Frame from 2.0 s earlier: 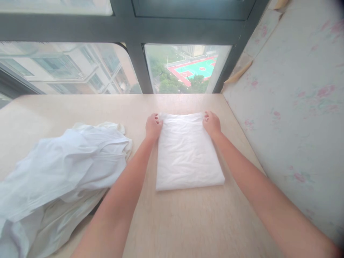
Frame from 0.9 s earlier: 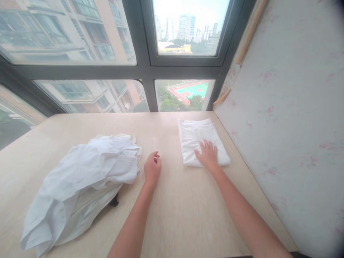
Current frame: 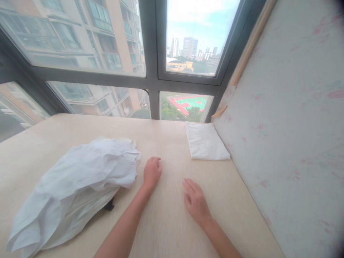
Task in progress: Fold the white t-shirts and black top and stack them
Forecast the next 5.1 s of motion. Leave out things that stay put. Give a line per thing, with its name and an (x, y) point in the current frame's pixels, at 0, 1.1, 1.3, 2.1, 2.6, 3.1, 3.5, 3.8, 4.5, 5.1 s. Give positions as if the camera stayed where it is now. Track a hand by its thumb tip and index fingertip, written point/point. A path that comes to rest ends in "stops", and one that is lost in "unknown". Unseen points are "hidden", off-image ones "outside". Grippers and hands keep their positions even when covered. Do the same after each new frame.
white sleeveless shirt with black lettering: (76, 178) (76, 178) (91, 167) (60, 170) (104, 134) (138, 166) (152, 179) (166, 179) (193, 217) (184, 219)
left hand: (159, 164)/(161, 160) (102, 190)/(101, 177) (80, 185)/(74, 171) outside/(3, 143) outside/(77, 24) unknown
right hand: (188, 192)/(183, 180) (181, 198)/(175, 186) (181, 198)/(176, 185) (181, 197)/(177, 186) (181, 198)/(177, 186) (186, 193)/(185, 186) (189, 196)/(189, 188) (205, 185)/(202, 177) (244, 244)/(239, 243) (211, 188)/(211, 180)

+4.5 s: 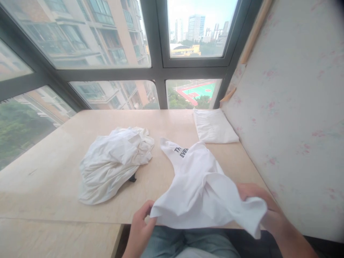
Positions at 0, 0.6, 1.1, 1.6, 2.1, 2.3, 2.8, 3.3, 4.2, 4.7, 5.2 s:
white sleeveless shirt with black lettering: (202, 188) (194, 192) (195, 203) (193, 202) (195, 204) (197, 206) (195, 208) (194, 210) (205, 220) (200, 232) (210, 235)
left hand: (160, 210)/(160, 213) (158, 203)/(156, 193) (171, 239)/(175, 229) (173, 198)/(172, 187) (201, 205)/(205, 193) (203, 208)/(210, 203) (177, 170)/(182, 166) (178, 177)/(182, 172) (174, 161)/(175, 162) (126, 156)/(122, 156) outside/(14, 59)
right hand: (242, 198)/(238, 200) (217, 165)/(218, 160) (193, 181)/(188, 173) (196, 177)/(192, 176) (198, 189)/(194, 187) (210, 188)/(205, 188) (204, 196)/(201, 196) (182, 174)/(184, 171) (238, 179)/(235, 171) (265, 152)/(260, 147) outside

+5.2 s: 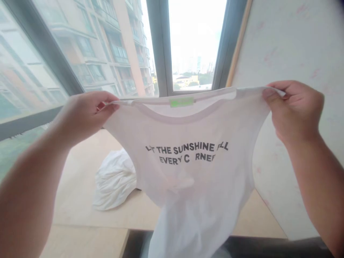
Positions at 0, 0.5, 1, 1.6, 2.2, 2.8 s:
white sleeveless shirt with black lettering: (193, 186) (188, 164) (186, 183) (186, 183) (185, 182) (186, 177)
left hand: (116, 102)/(110, 106) (118, 74)/(116, 72) (161, 155)/(164, 151) (165, 226)/(168, 210) (170, 203)/(171, 202) (184, 202)/(186, 201)
right hand: (266, 90)/(265, 87) (247, 74)/(248, 72) (206, 145)/(203, 141) (201, 233)/(192, 220) (197, 237)/(186, 221) (196, 208)/(191, 202)

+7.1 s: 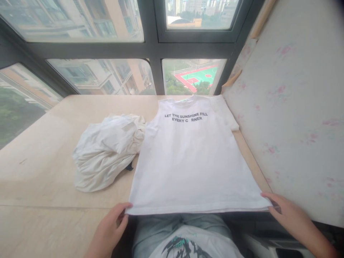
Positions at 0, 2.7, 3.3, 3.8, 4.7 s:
left hand: (127, 216)/(131, 208) (168, 209)/(176, 203) (179, 214)/(189, 209) (181, 214)/(189, 208) (165, 205)/(177, 204)
right hand: (270, 206)/(261, 196) (182, 125)/(183, 125) (184, 126)/(182, 122) (203, 132)/(202, 128) (241, 167)/(240, 165)

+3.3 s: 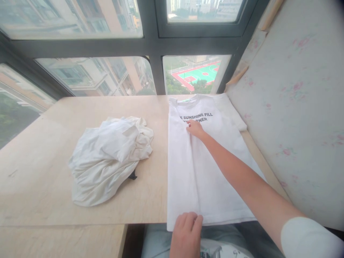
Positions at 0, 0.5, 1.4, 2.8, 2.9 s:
white sleeveless shirt with black lettering: (205, 158) (203, 158) (204, 156) (197, 157) (197, 157)
left hand: (192, 227)/(202, 220) (194, 226)/(202, 219) (176, 217)/(188, 214) (261, 221)/(264, 217) (262, 219)/(266, 214)
right hand: (189, 127)/(187, 123) (211, 133)/(209, 129) (254, 170)/(252, 168) (230, 119)/(229, 119) (226, 119)/(227, 121)

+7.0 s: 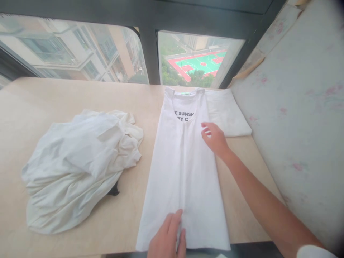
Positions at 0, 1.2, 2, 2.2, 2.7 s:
right hand: (204, 131)/(201, 124) (201, 247)/(195, 247) (184, 127)/(183, 123) (183, 124)/(181, 124) (190, 210)/(183, 196)

